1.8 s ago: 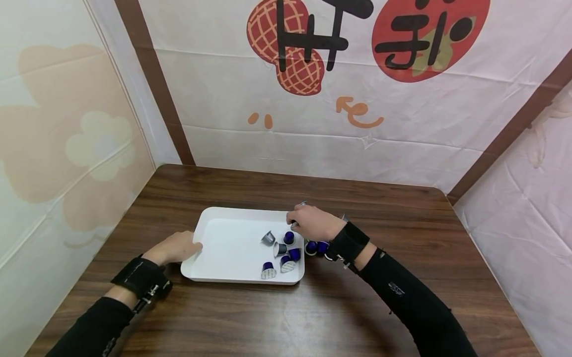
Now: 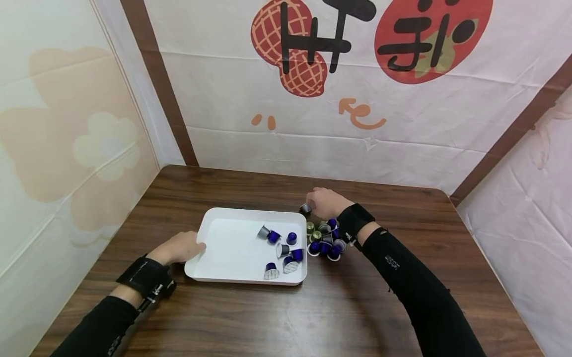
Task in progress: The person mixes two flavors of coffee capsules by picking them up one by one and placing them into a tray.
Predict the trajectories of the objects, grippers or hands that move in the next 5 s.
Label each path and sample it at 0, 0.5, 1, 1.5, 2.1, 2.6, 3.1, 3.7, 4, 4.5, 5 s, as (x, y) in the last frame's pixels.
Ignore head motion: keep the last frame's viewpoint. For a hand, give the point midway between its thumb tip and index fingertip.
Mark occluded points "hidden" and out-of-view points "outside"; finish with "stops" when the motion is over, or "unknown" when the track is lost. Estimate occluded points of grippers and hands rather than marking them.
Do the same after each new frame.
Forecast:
gray coffee capsule: (305, 209) (304, 208) (306, 208) (307, 198) (280, 219) (265, 246) (247, 272) stops
right hand: (299, 208) (293, 206) (293, 208) (292, 201) (267, 224) (251, 249) (242, 252) (289, 229) (311, 238) (321, 255) (323, 262)

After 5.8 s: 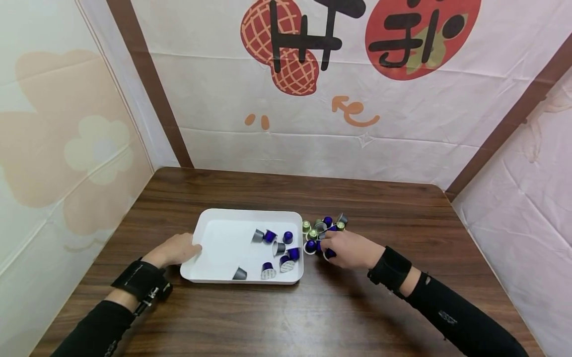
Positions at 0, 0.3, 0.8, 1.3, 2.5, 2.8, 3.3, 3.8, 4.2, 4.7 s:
blue coffee capsule: (330, 254) (320, 246) (290, 241) (265, 245) (256, 262) stops
green coffee capsule: (337, 244) (337, 244) (337, 244) (337, 244) (337, 244) (337, 244) (339, 247) (341, 250) (343, 255) (334, 244)
right hand: (314, 258) (304, 249) (275, 243) (250, 246) (263, 233) (292, 229) (320, 242) (326, 250) (326, 253) (319, 246)

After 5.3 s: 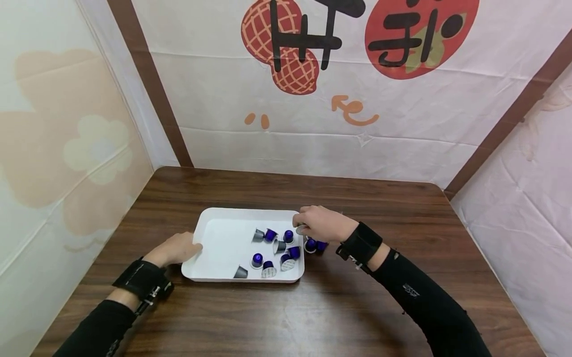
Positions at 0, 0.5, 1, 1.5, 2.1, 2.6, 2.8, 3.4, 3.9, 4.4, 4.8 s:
green coffee capsule: (301, 229) (284, 223) (271, 221) stops
blue coffee capsule: (322, 247) (322, 247) (322, 247) (322, 247) (322, 247) (322, 246) (322, 248) (324, 244) (306, 234) (280, 235) (263, 239)
right hand: (285, 230) (269, 224) (267, 224) (287, 226) (307, 246) (307, 250) (308, 250) (310, 246) (291, 234) (267, 236) (249, 240)

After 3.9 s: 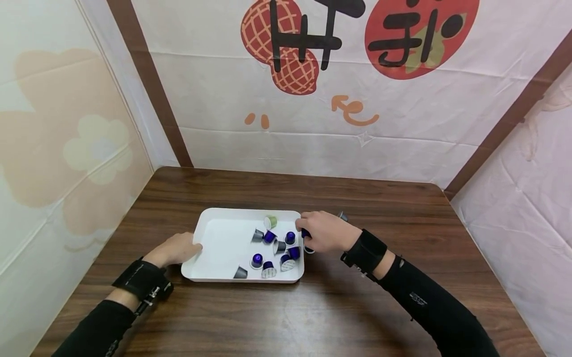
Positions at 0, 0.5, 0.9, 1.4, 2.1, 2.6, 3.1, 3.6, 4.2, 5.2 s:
blue coffee capsule: (306, 234) (280, 235) (263, 239) (252, 246) (203, 271) stops
right hand: (291, 235) (267, 237) (249, 241) (237, 248) (255, 234) (308, 221) (329, 222) (327, 226) (329, 236) (324, 232)

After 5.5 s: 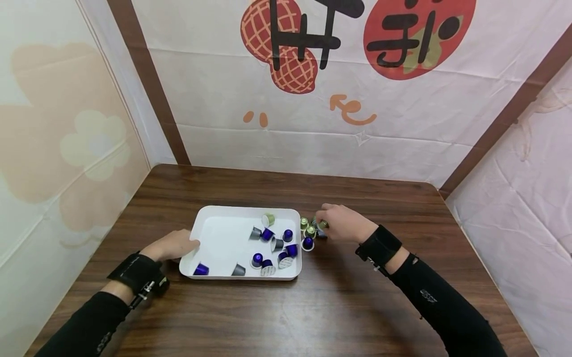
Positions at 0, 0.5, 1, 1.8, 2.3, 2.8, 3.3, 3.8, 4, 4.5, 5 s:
green coffee capsule: (323, 225) (280, 228) (251, 235) (237, 246) (232, 250) stops
right hand: (308, 226) (268, 230) (240, 236) (227, 246) (242, 233) (291, 210) (321, 207) (323, 219) (323, 221) (326, 220) (318, 213)

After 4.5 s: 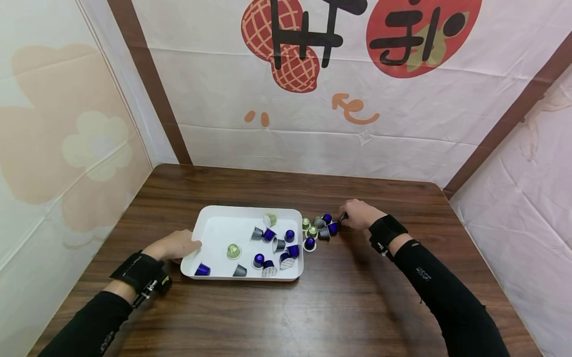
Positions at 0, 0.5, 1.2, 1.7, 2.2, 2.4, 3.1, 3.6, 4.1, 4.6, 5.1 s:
gray coffee capsule: (343, 216) (337, 208) (301, 216) (287, 220) (281, 221) (281, 221) (281, 221) (281, 221) (281, 221) (281, 221) hidden
blue coffee capsule: (309, 244) (309, 244) (309, 244) (309, 244) (309, 244) (309, 244) (309, 244) (313, 252) (316, 248) (307, 234) (279, 226)
right hand: (328, 220) (320, 213) (284, 218) (271, 223) (278, 220) (287, 224) (299, 244) (297, 253) (300, 250) (292, 236) (264, 229)

